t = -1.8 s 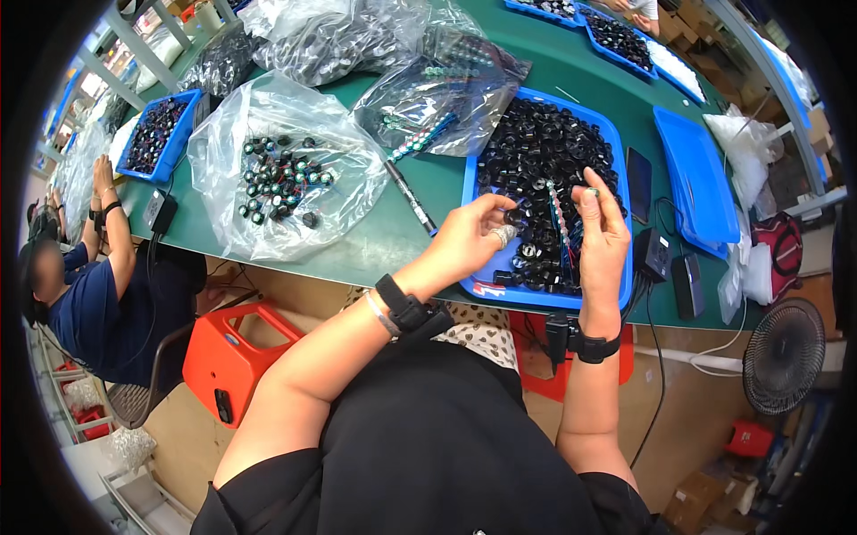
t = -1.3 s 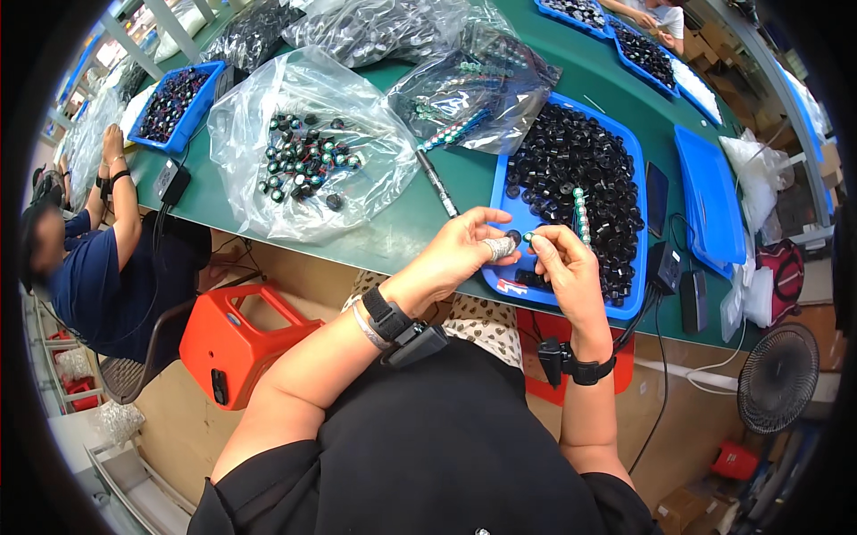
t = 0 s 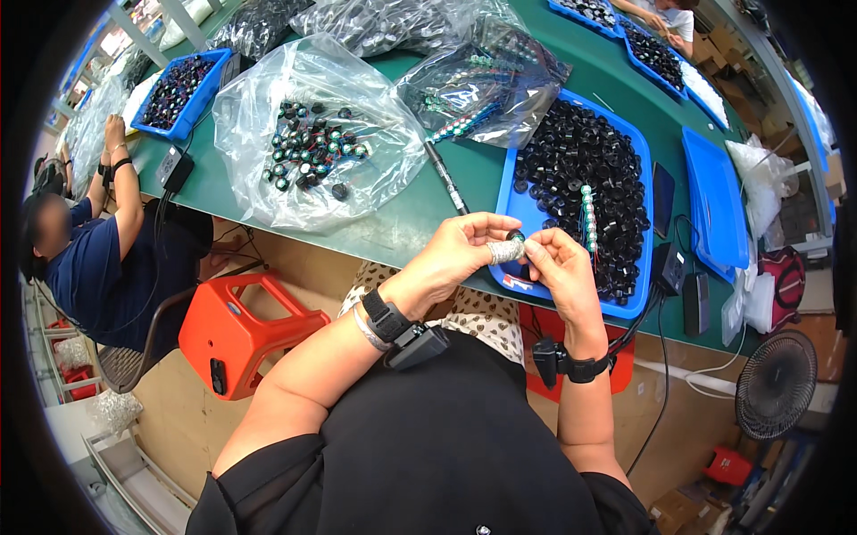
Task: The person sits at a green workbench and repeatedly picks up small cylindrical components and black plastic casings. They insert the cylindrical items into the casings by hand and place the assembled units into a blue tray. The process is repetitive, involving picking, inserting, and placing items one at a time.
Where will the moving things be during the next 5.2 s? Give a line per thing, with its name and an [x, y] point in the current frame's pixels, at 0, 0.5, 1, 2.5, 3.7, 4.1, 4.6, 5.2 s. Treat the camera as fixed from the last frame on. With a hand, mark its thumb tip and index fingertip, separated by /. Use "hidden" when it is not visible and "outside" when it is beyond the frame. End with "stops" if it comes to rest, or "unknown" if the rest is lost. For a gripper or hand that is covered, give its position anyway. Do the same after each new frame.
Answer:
first strip of green wired components: [525, 249] [517, 252] [550, 242] hidden [534, 187] [586, 231] [577, 232] [538, 241]
black plastic casing: [516, 237] [507, 233] [430, 226] hidden hidden hidden hidden hidden
black plastic casing: hidden hidden hidden hidden hidden hidden [536, 216] [521, 237]
left hand: [514, 244]/[518, 228] [498, 233]/[502, 218] [447, 227]/[449, 215] [480, 129]/[497, 146] [404, 178]/[398, 157] [535, 239]/[547, 224] [537, 228]/[542, 208] [525, 251]/[531, 227]
right hand: [528, 244]/[525, 246] [518, 258]/[515, 252] [527, 234]/[533, 224] [448, 217]/[460, 209] [532, 189]/[531, 180] [586, 239]/[585, 227] [576, 242]/[577, 231] [545, 247]/[545, 238]

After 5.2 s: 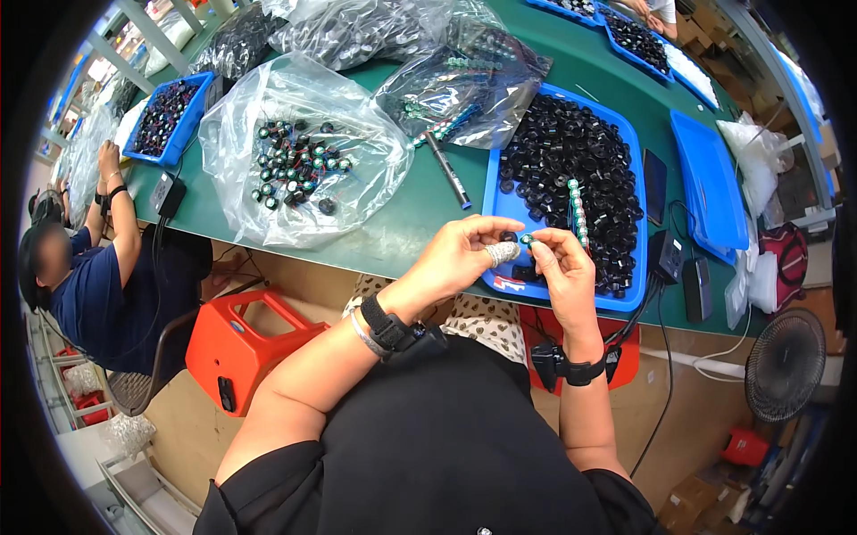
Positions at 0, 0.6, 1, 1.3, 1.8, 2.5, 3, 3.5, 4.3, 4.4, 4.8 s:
first strip of green wired components: [526, 241] [522, 251] [523, 243] [571, 230] [568, 238] [527, 243] [525, 246] [521, 251] [546, 233] [548, 233] [560, 240]
black plastic casing: [509, 238] [510, 238] [464, 196] hidden hidden hidden hidden hidden hidden hidden hidden
black plastic casing: hidden hidden hidden hidden hidden [511, 239] [509, 241] [513, 242] [402, 172] [374, 161] hidden
left hand: [514, 252]/[519, 227] [512, 247]/[513, 229] [448, 196]/[452, 180] [343, 147]/[325, 119] [530, 226]/[537, 207] [512, 247]/[513, 227] [512, 253]/[516, 230] [515, 256]/[519, 230] [405, 171]/[406, 158] [376, 162]/[377, 150] [335, 153]/[327, 120]
right hand: [534, 247]/[533, 237] [521, 250]/[519, 245] [526, 249]/[525, 240] [570, 239]/[575, 224] [568, 243]/[573, 227] [535, 250]/[530, 237] [535, 253]/[533, 241] [527, 250]/[526, 245] [544, 241]/[543, 231] [547, 242]/[547, 229] [556, 248]/[561, 233]

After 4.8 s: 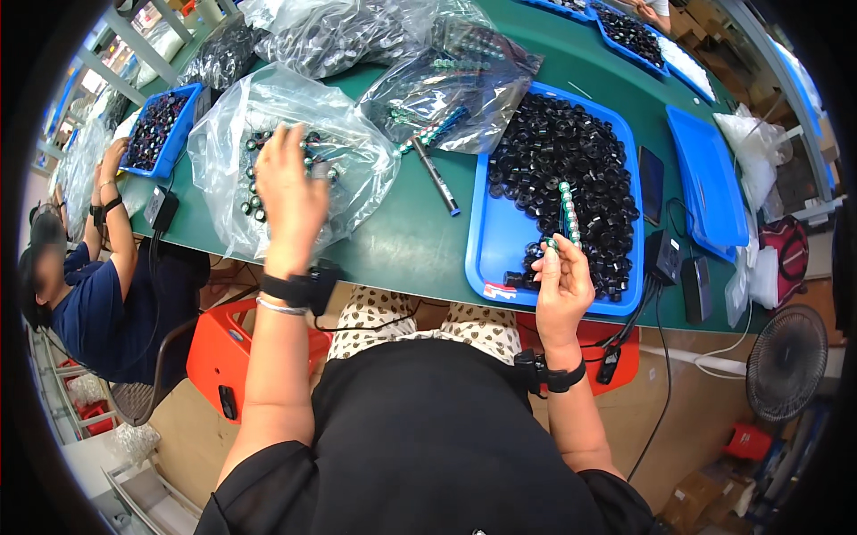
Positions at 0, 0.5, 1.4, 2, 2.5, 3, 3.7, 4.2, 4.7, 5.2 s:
first strip of green wired components: [552, 245] [545, 245] [503, 256] [516, 243] [541, 247] [531, 251] [522, 246] [500, 257] stops
black plastic casing: hidden [519, 207] [495, 253] [466, 217] [309, 167] hidden hidden hidden hidden hidden
left hand: [320, 164]/[310, 132] [513, 215]/[520, 196] [498, 267]/[502, 242] [471, 224]/[474, 208] [317, 179]/[311, 152] [494, 202]/[499, 189] [495, 255]/[500, 232] [481, 260]/[490, 238] [483, 275]/[498, 247] [488, 269]/[496, 242]
right hand: [548, 253]/[553, 238] [546, 254]/[550, 236] [509, 260]/[509, 250] [517, 252]/[515, 242] [542, 256]/[543, 238] [530, 260]/[534, 243] [524, 255]/[522, 239] [509, 263]/[505, 251] stops

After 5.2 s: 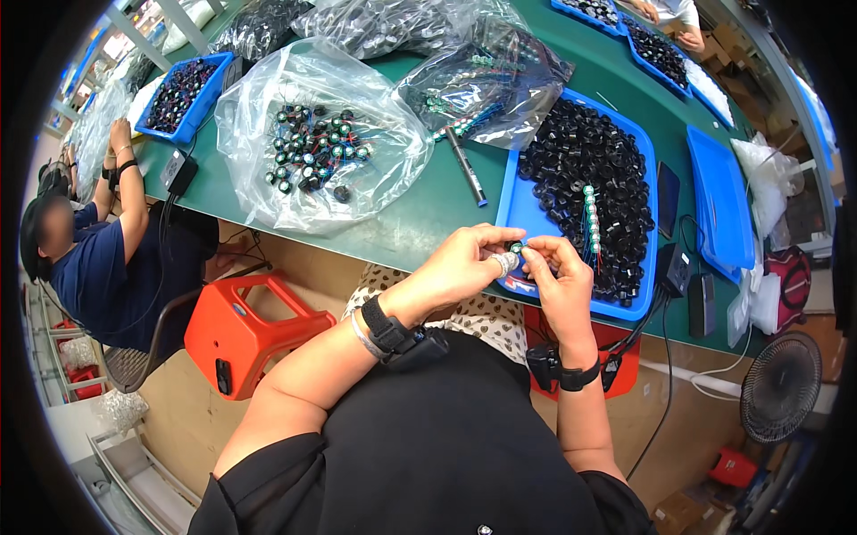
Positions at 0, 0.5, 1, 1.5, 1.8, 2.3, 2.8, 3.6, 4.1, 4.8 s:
first strip of green wired components: [518, 249] [519, 248] [519, 249] [521, 252] [525, 251] [525, 246] [539, 238] [537, 258] [547, 238] [523, 241]
black plastic casing: [513, 247] [515, 243] [513, 244] [509, 243] [514, 242] [515, 245] [441, 213] hidden hidden hidden
black plastic casing: hidden hidden hidden hidden hidden hidden hidden hidden [528, 220] [519, 236]
left hand: [510, 261]/[520, 236] [516, 259]/[521, 233] [514, 258]/[521, 235] [494, 252]/[509, 233] [510, 252]/[519, 235] [506, 248]/[516, 237] [443, 215]/[445, 206] [527, 210]/[541, 187] [528, 234]/[533, 211] [519, 256]/[525, 223]
right hand: [528, 254]/[531, 247] [528, 251]/[530, 245] [524, 252]/[527, 247] [521, 254]/[519, 244] [526, 254]/[528, 243] [532, 245]/[522, 241] [542, 240]/[535, 233] [539, 261]/[538, 248] [549, 245]/[549, 231] [531, 246]/[534, 232]

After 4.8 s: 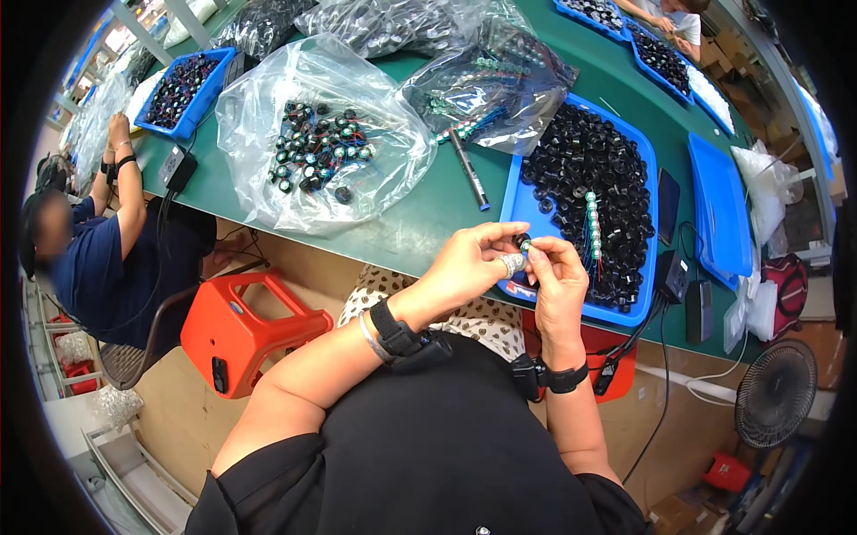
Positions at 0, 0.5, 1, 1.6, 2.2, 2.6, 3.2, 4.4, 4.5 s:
second strip of green wired components: [593, 225] [593, 225] [593, 225] [590, 207] [603, 210] [599, 237] [537, 246] [523, 263] [524, 261]
black plastic casing: [521, 241] [526, 242] [522, 243] [430, 212] hidden hidden hidden hidden hidden
black plastic casing: hidden hidden hidden hidden hidden hidden [524, 242] [512, 235] [507, 228]
left hand: [521, 262]/[527, 228] [525, 262]/[533, 230] [524, 255]/[526, 231] [433, 214]/[435, 204] [466, 173]/[479, 144] [534, 219]/[542, 209] [524, 257]/[530, 233] [514, 240]/[516, 224] [507, 232]/[508, 218]
right hand: [532, 251]/[536, 238] [535, 250]/[537, 240] [530, 251]/[536, 241] [582, 226]/[589, 219] [598, 220]/[605, 216] [592, 245]/[596, 239] [547, 254]/[545, 245] [530, 263]/[523, 246] [533, 260]/[525, 244]

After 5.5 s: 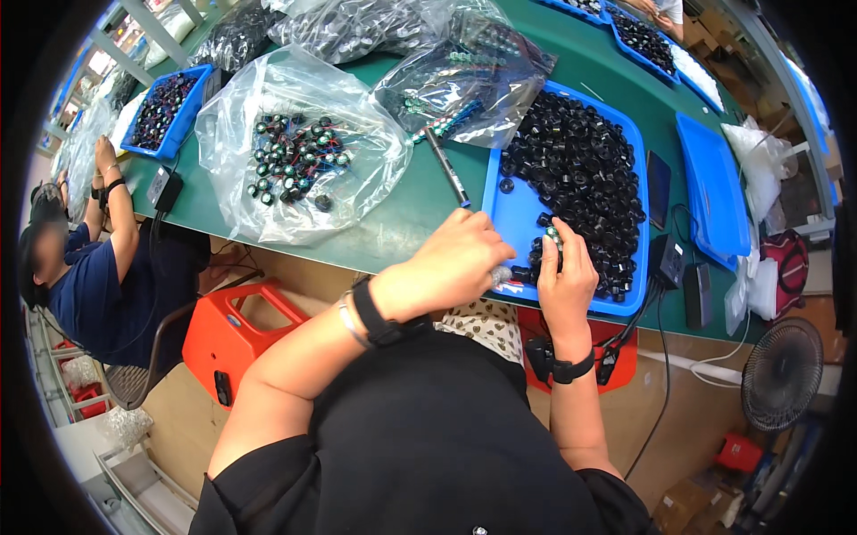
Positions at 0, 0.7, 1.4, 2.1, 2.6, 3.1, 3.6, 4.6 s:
second strip of green wired components: [552, 235] [556, 237] [519, 244] [514, 248] [514, 270] [557, 229] [571, 235] [516, 247]
black plastic casing: hidden [501, 232] [504, 239] [510, 246] [506, 244] [313, 144] hidden hidden
black plastic casing: [506, 185] [506, 185] [506, 185] [506, 185] [506, 185] [506, 185] [507, 202] [509, 243]
left hand: [488, 264]/[502, 249] [505, 240]/[508, 224] [503, 253]/[507, 225] [507, 261]/[518, 236] [500, 244]/[505, 227] [319, 151]/[313, 137] [503, 200]/[506, 190] [512, 259]/[517, 232]
right hand: [552, 238]/[559, 223] [556, 243]/[563, 228] [527, 250]/[532, 246] [523, 252]/[529, 250] [517, 263]/[512, 244] [557, 238]/[559, 218] [566, 243]/[576, 222] [529, 254]/[528, 243]

